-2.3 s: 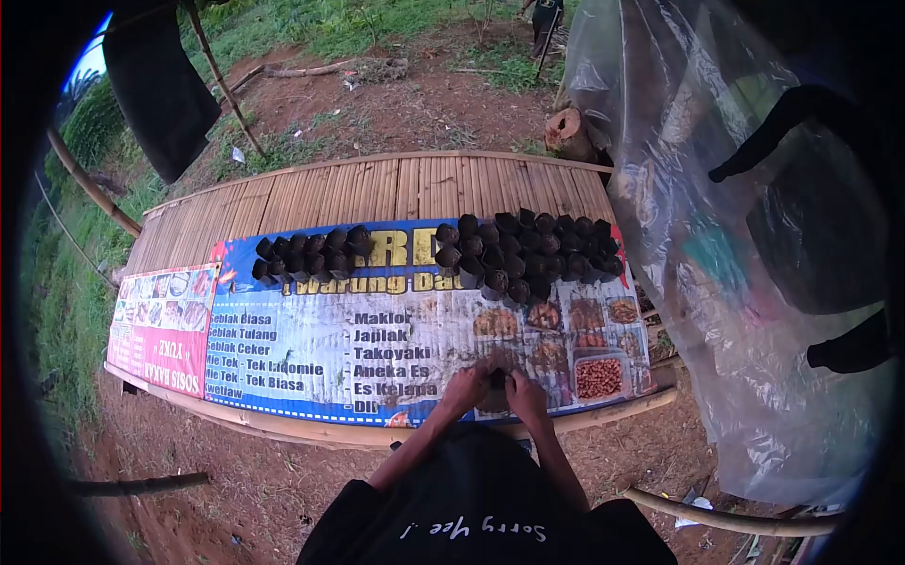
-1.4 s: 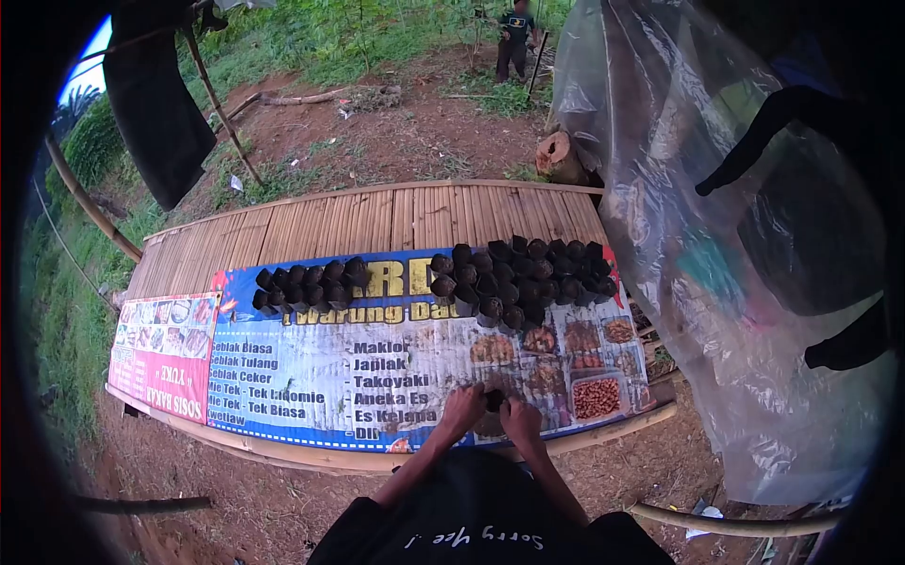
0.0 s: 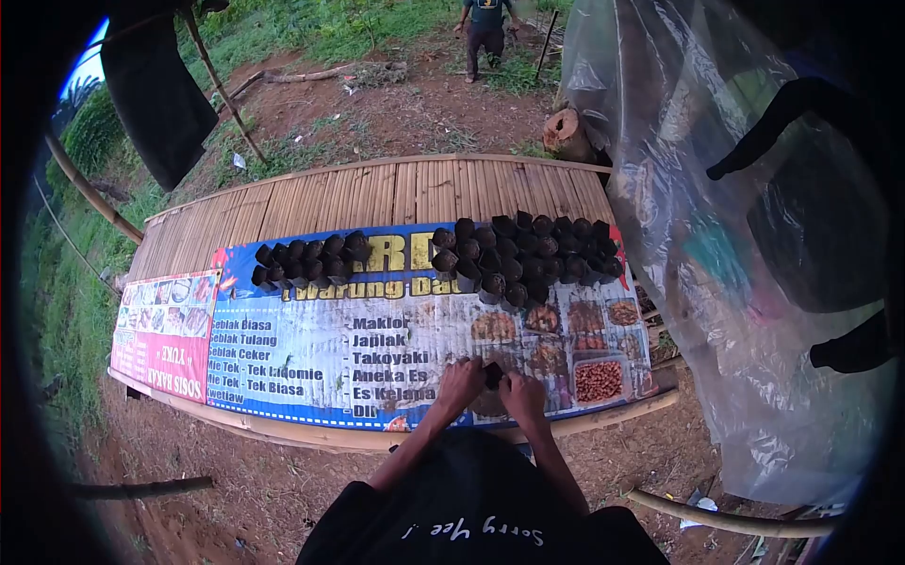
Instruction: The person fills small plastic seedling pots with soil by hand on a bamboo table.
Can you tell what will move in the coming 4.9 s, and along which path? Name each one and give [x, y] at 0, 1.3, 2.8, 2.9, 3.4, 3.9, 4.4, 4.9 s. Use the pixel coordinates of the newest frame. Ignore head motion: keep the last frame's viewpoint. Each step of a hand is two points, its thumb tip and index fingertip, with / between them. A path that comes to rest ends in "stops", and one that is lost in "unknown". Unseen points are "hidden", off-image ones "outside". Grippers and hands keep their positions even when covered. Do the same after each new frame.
small black plastic seedling pot: [492, 376] [491, 358] [480, 352] [481, 352] [482, 352] [481, 353] [483, 357] [485, 365]
left hand: [481, 370]/[477, 367] [477, 357]/[474, 357] [470, 345]/[465, 345] [469, 346]/[465, 345] [472, 346]/[467, 344] [473, 352]/[463, 355] [472, 350]/[469, 349] [477, 354]/[471, 352]
right hand: [502, 379]/[508, 381] [500, 360]/[507, 364] [489, 353]/[496, 356] [489, 354]/[496, 358] [486, 356]/[494, 362] [491, 351]/[499, 352] [489, 360]/[498, 364] [487, 373]/[495, 379]

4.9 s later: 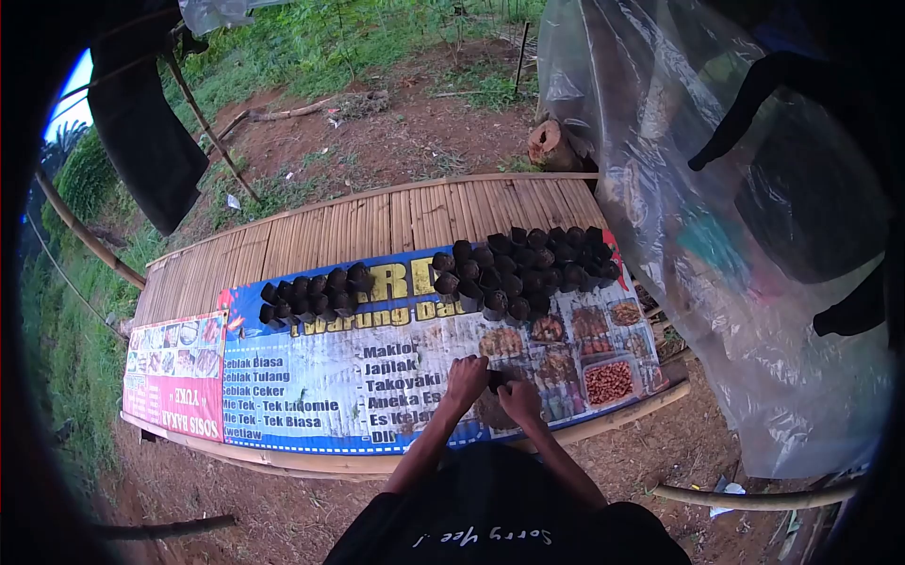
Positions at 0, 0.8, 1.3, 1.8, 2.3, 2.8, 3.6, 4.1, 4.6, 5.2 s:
left hand: [487, 370]/[481, 369] [486, 376]/[480, 376] [494, 372]/[495, 369] [490, 381]/[479, 382] [483, 382]/[481, 380] [483, 383]/[475, 384] [495, 390]/[490, 389] [498, 382]/[492, 382] [504, 372]/[490, 376] [500, 374]/[495, 378]
right hand: [498, 387]/[507, 393] [503, 381]/[512, 381] [497, 387]/[507, 391] [508, 376]/[520, 377] [507, 385]/[514, 386] [503, 389]/[513, 387] [515, 392]/[523, 392] [517, 383]/[525, 385] [515, 378]/[527, 375] [519, 375]/[525, 375]

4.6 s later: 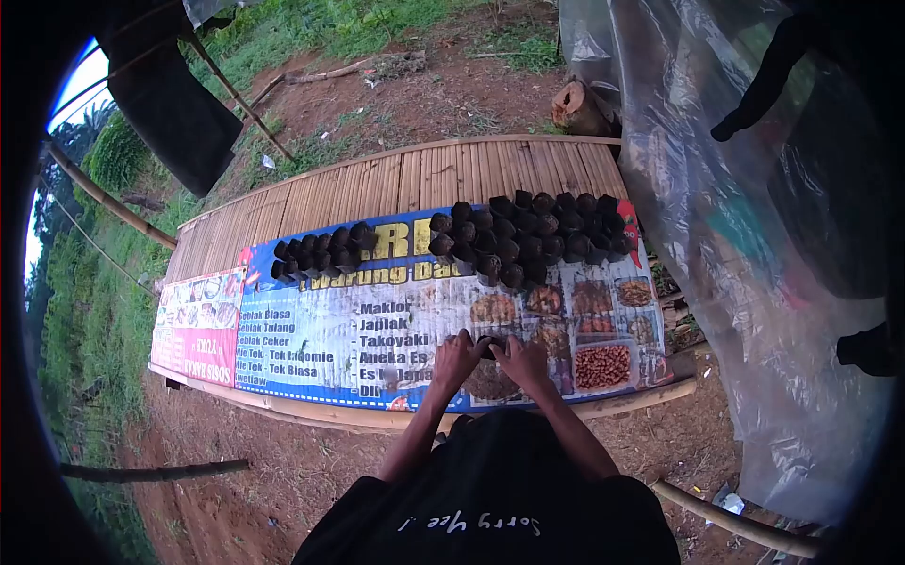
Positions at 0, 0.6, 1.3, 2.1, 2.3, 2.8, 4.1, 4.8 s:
small black plastic seedling pot: [491, 347] [489, 348] [465, 341] [381, 288] [378, 271] [363, 251] stops
left hand: [483, 341]/[471, 343] [480, 342]/[475, 346] [454, 361]/[449, 337] [375, 299]/[371, 282] [372, 281]/[367, 270] [369, 278]/[368, 271] [419, 376]/[392, 351] [437, 373]/[412, 340]
right hand: [496, 348]/[511, 347] [503, 345]/[511, 346] [465, 360]/[471, 330] [391, 303]/[395, 278] [385, 286]/[392, 266] [384, 281]/[378, 271] [542, 321]/[555, 312] [536, 273]/[554, 275]

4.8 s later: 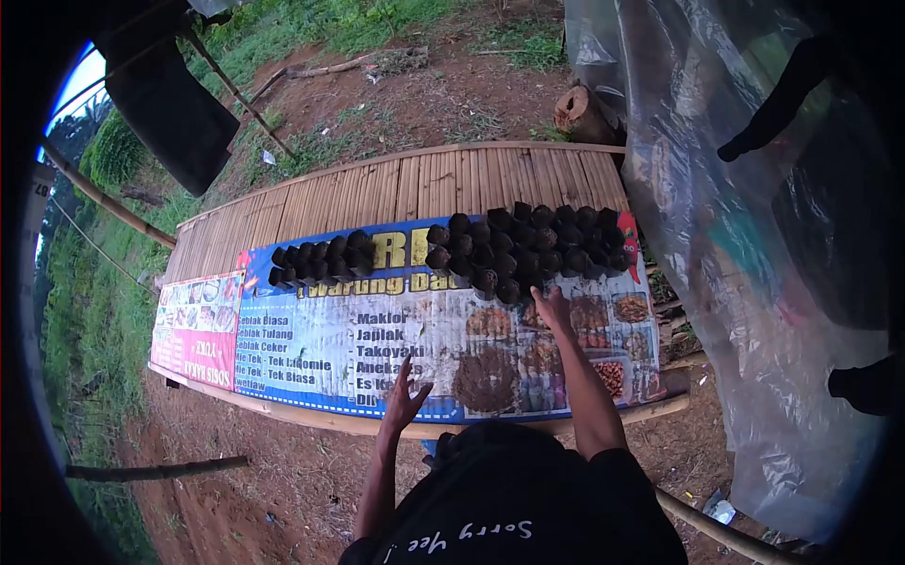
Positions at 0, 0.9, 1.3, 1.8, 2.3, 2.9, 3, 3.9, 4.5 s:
small black plastic seedling pot: [530, 285] [525, 330] [490, 369] [487, 369] [485, 376] [482, 374] stops
left hand: [432, 387]/[408, 355] [464, 388]/[450, 359] [483, 396]/[479, 370] [479, 387]/[481, 376] [481, 395]/[482, 379] [487, 392]/[479, 359] stops
right hand: [532, 288]/[551, 290] [541, 322]/[543, 321] [507, 359]/[510, 361] [549, 332]/[551, 323] [514, 353]/[519, 350] [491, 376]/[489, 368] stops

